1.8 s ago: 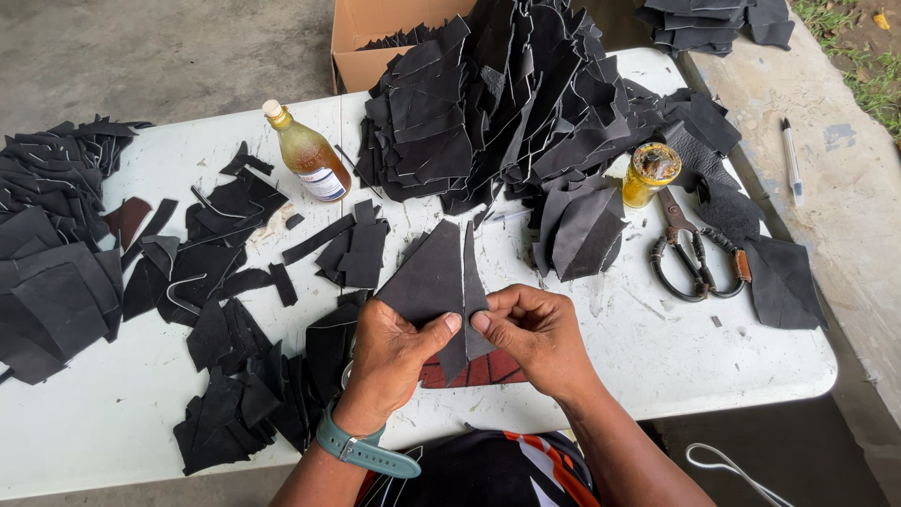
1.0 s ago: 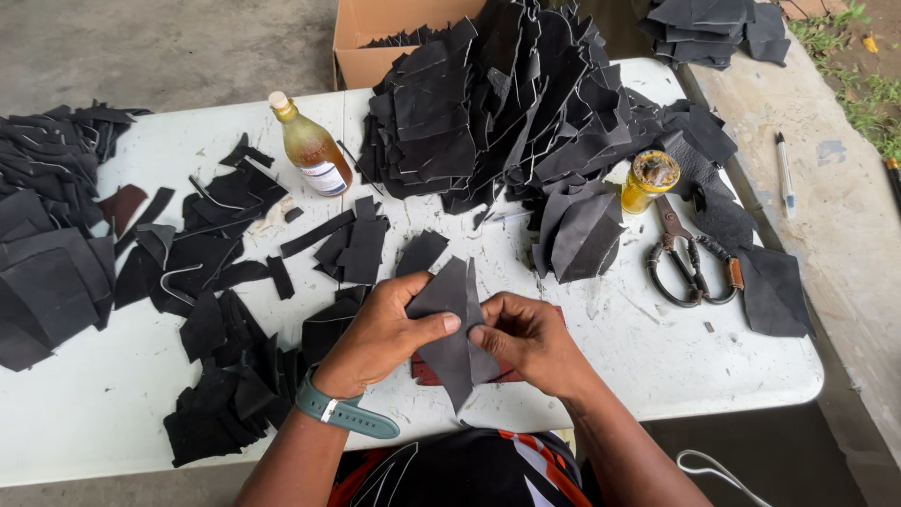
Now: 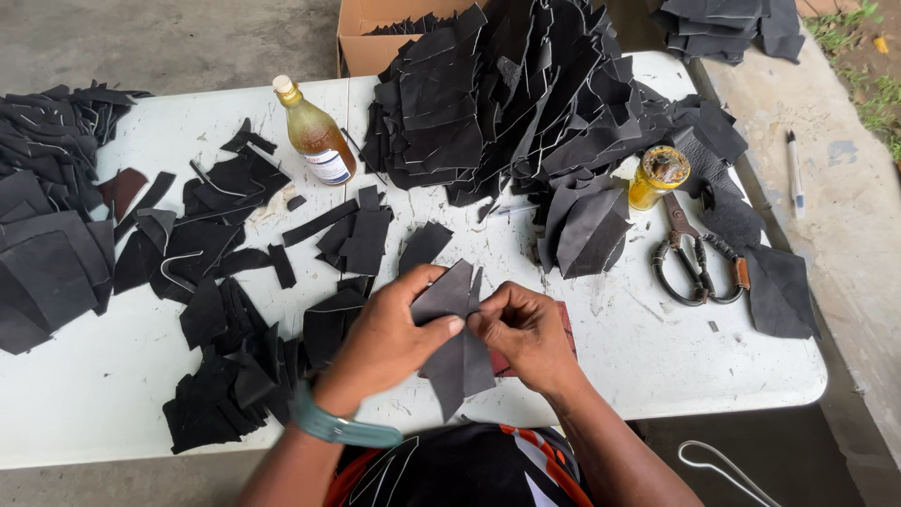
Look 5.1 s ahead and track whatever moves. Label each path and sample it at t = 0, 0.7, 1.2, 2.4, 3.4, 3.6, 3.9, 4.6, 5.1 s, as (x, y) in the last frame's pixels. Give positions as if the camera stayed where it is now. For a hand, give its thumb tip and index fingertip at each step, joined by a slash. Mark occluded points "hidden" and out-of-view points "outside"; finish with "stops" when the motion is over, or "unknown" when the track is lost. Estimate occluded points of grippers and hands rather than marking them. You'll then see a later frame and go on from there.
black kite-shaped leather panel: (455, 338) (459, 336) (465, 337) (467, 339) (466, 351) (454, 328) (465, 327) (396, 300) (416, 364)
red template with black lines: (504, 363) (504, 363) (504, 363) (504, 363) (504, 363) (504, 363) (504, 363) (558, 311) (488, 322)
left hand: (459, 312)/(451, 275) (463, 304)/(466, 289) (469, 290)/(473, 285) (471, 290)/(471, 287) (465, 289)/(462, 288) (453, 282)/(454, 268) (454, 289)/(446, 255) (376, 281)/(385, 269) (395, 257)/(437, 273)
right hand: (475, 314)/(480, 319) (488, 304)/(486, 295) (491, 294)/(489, 294) (484, 285)/(483, 293) (483, 281)/(491, 286) (488, 302)/(477, 305) (490, 297)/(487, 302) (592, 324)/(599, 309) (517, 316)/(524, 300)

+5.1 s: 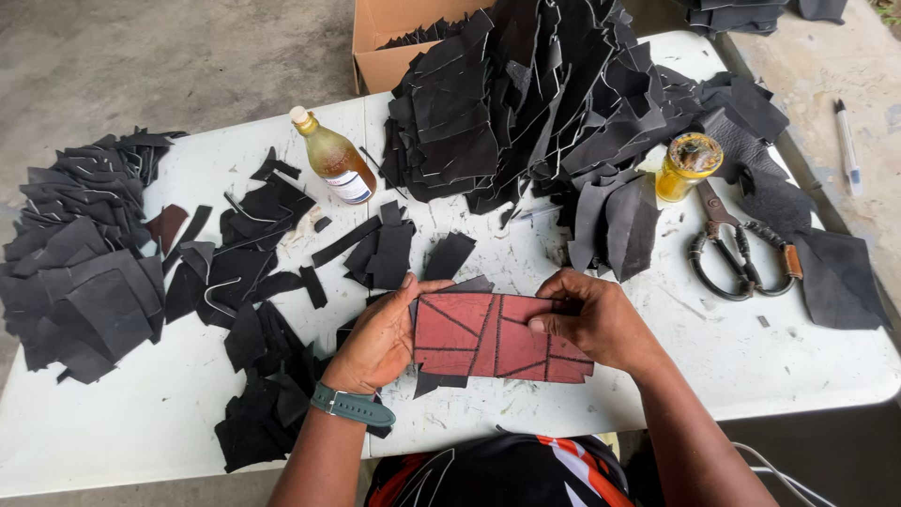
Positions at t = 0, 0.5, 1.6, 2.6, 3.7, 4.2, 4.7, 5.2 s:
black kite-shaped leather panel: (439, 379) (384, 299) (621, 235) stops
red template with black lines: (500, 337) (507, 363) (474, 356) stops
black leather piece with curved edge: (448, 258) (448, 258) (415, 270) (447, 288) (431, 343) stops
narrow tapered black leather piece: hidden hidden hidden hidden (501, 259) (538, 284) (485, 337) (466, 341)
left hand: (406, 276)/(450, 286) (353, 283)/(354, 265) (347, 294)/(347, 277) (436, 285)/(457, 277) (431, 346)/(428, 319) (440, 345)/(430, 314) (436, 359)/(442, 318) (435, 362)/(444, 319)
right hand: (535, 324)/(542, 307) (540, 349)/(540, 306) (457, 264)/(442, 238) (473, 303)/(467, 298) (514, 288)/(516, 278) (545, 320)/(555, 299) (485, 396)/(480, 363) (474, 399)/(469, 374)

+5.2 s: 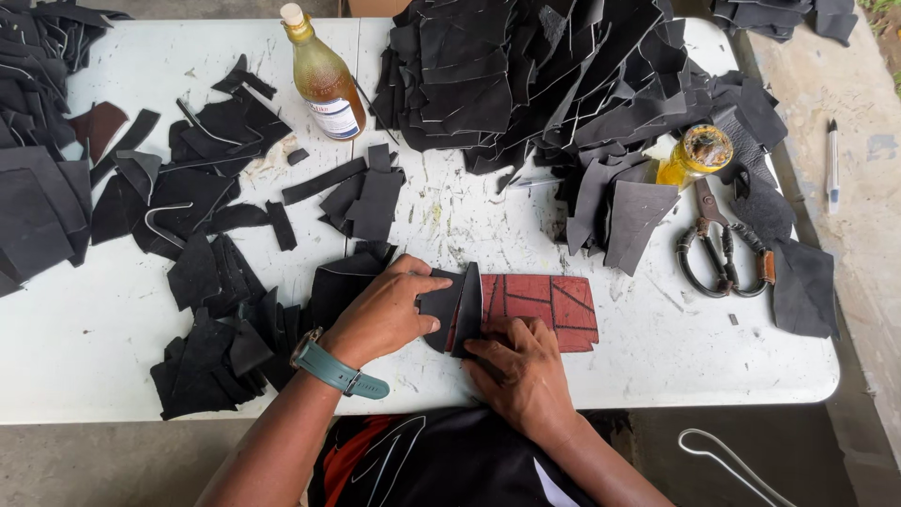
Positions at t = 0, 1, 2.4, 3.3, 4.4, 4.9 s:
black leather piece with curved edge: (441, 307) (440, 301) (489, 263) (472, 248) (466, 253) (460, 294)
narrow tapered black leather piece: (467, 308) (464, 307) (526, 265) (509, 248) (502, 253) (488, 286)
left hand: (433, 326)/(446, 282) (431, 321)/(434, 262) (489, 303)/(500, 271) (483, 281)/(478, 256) (480, 299)/(469, 255) (472, 281)/(476, 255)
right hand: (470, 370)/(470, 344) (507, 347)/(508, 312) (533, 292)/(524, 295) (506, 287)/(519, 309) (498, 303)/(510, 304) (497, 335)/(498, 295)

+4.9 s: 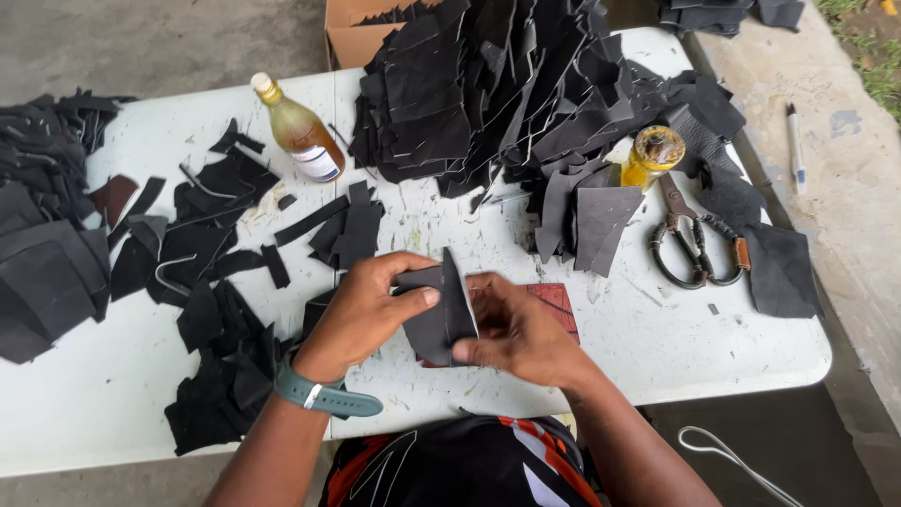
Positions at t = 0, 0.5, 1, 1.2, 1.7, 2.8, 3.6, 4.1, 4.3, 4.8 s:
black leather piece with curved edge: (427, 315) (437, 323) (439, 326) (440, 337) (442, 331) (452, 328) (464, 325) (461, 305) stops
narrow tapered black leather piece: (458, 306) (470, 315) (471, 318) (471, 328) (474, 323) (486, 326) (484, 327) (481, 300) stops
left hand: (436, 302)/(439, 279) (443, 297)/(449, 271) (447, 296)/(451, 270) (448, 302)/(451, 280) (447, 293)/(454, 285) (450, 304)/(463, 285) (453, 320)/(447, 264) (460, 335)/(469, 303) stops
right hand: (463, 349)/(461, 312) (469, 310)/(471, 303) (464, 308)/(470, 303) (464, 310)/(468, 303) (475, 295)/(468, 292) (479, 291)/(474, 291) (487, 309)/(484, 273) (487, 324)/(480, 320) stops

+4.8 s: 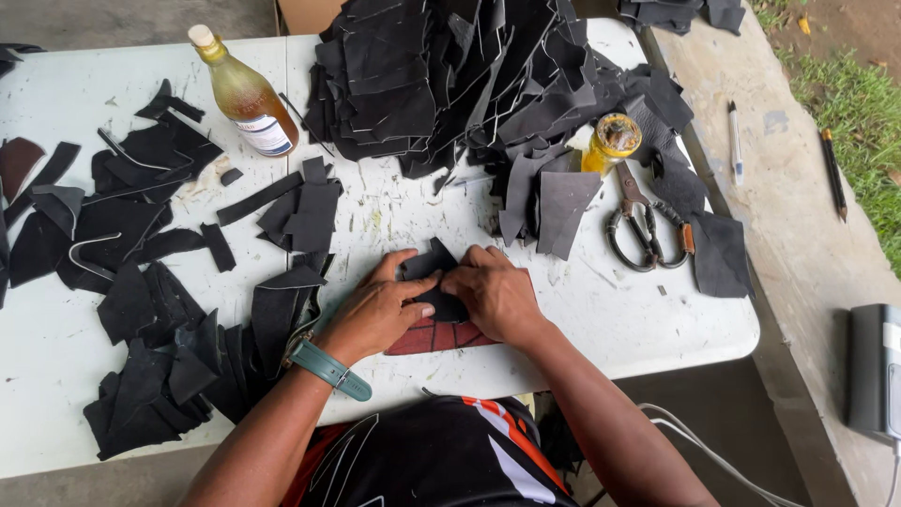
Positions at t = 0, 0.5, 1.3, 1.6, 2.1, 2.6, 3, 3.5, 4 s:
red template with black lines: (450, 331) (450, 331) (450, 331) (450, 331) (450, 331) (450, 331) (473, 320) (464, 318) (454, 308)
black leather piece with curved edge: (431, 282) (434, 282) (446, 302) (441, 316) (440, 315) (432, 305) (393, 304) (377, 271) (366, 275)
narrow tapered black leather piece: (449, 282) (452, 280) (472, 299) (462, 316) (459, 314) (450, 303) (413, 303) (414, 253) (415, 252)
left hand: (431, 315)/(439, 281) (431, 311)/(440, 276) (429, 289)/(432, 262) (428, 320)/(432, 284) (428, 321)/(431, 283) (421, 313)/(420, 271) (376, 285)/(376, 271) (371, 282)/(390, 269) (366, 288)/(384, 265)
right hand: (463, 301)/(456, 299) (459, 302)/(451, 300) (501, 276)/(499, 276) (458, 289)/(455, 288) (456, 296)/(450, 298) (457, 326)/(453, 325) (495, 322)/(515, 283) (497, 299)/(506, 284) (488, 293)/(495, 277)

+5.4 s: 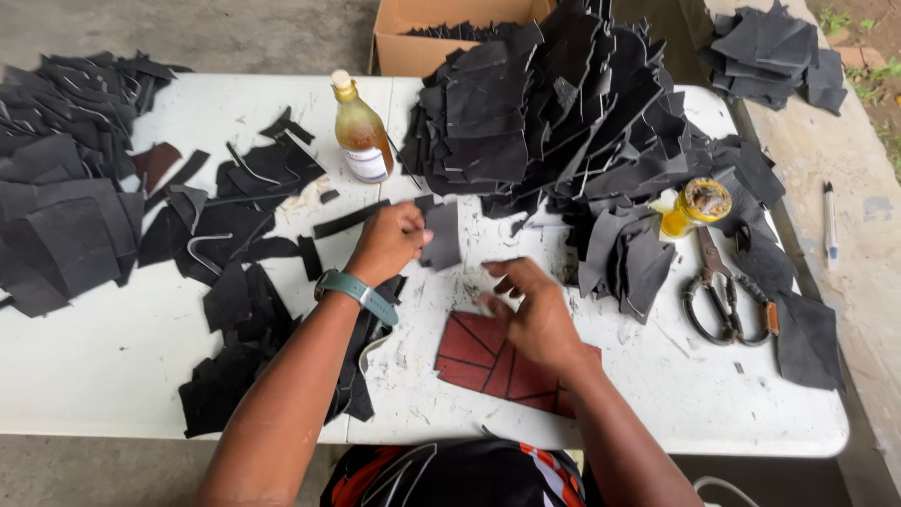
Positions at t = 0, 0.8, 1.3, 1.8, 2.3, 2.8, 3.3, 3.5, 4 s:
black rectangular leather piece: (441, 235) (453, 413) (309, 261) (369, 257) (447, 252) (476, 305) (469, 339) (481, 333) (481, 333)
long black leather strip: (345, 221) (345, 221) (345, 221) (348, 207) (488, 286) (527, 312) (576, 342) stops
short black leather strip: (424, 206) (422, 229) (464, 264) (472, 255) (483, 257) stops
small yellow glue jar: (694, 210) (694, 210) (694, 210) (694, 210) (694, 210) (694, 210) (694, 210) (695, 218) (654, 368)
round glue-stained jar lid: (707, 199) (707, 199) (707, 199) (707, 199) (707, 199) (707, 199) (707, 199) (705, 203) (664, 338)
left hand: (428, 240)/(422, 230) (447, 405)/(446, 391) (299, 275)/(317, 266) (343, 225)/(341, 224) (429, 285)/(430, 274) (449, 318)/(458, 294) (446, 343)/(441, 308) (456, 322)/(447, 300) (656, 447)/(654, 321)
right hand: (486, 301)/(486, 268) (416, 263)/(427, 216) (492, 292)/(477, 257) (493, 282)/(480, 251) (467, 310)/(475, 273) (509, 295)/(508, 297) (632, 251)/(677, 228) (672, 209)/(748, 162) (650, 366)/(644, 335)

